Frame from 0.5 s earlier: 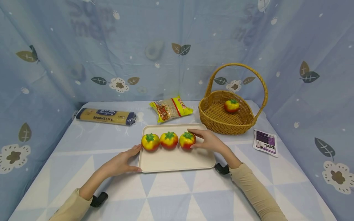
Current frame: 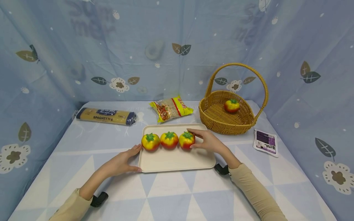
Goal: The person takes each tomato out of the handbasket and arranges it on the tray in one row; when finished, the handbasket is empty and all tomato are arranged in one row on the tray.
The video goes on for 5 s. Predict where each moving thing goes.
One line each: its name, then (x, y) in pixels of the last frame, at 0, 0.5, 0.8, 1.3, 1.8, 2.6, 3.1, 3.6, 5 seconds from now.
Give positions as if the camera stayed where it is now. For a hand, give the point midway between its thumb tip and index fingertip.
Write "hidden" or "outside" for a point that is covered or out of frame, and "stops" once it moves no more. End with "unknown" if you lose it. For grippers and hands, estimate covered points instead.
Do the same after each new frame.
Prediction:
right hand: (188, 139) (188, 139) (188, 139) (188, 139) (187, 139) (192, 134) (197, 129) (202, 125) (214, 115)

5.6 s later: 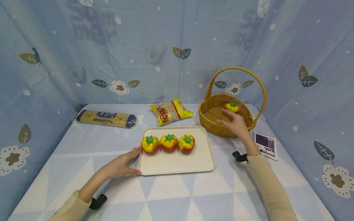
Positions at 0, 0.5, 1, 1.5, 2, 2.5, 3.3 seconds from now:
right hand: (218, 115) (224, 112) (228, 107) (228, 106) (230, 105) stops

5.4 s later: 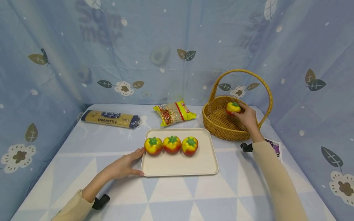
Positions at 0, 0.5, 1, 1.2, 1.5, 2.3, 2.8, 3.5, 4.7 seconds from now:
yellow-red tomato: (233, 109) (232, 110) (233, 112) (233, 113) (233, 114) (232, 117) (229, 121) (219, 132) (209, 143)
right hand: (235, 108) (235, 109) (235, 112) (235, 113) (236, 114) (235, 119) (232, 124) (222, 134) (211, 142)

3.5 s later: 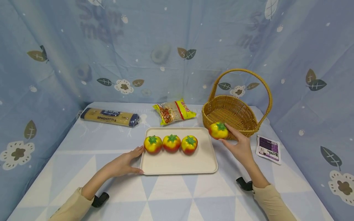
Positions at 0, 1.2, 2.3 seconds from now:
yellow-red tomato: (218, 131) (209, 142) (207, 144)
right hand: (222, 133) (211, 141) (209, 144)

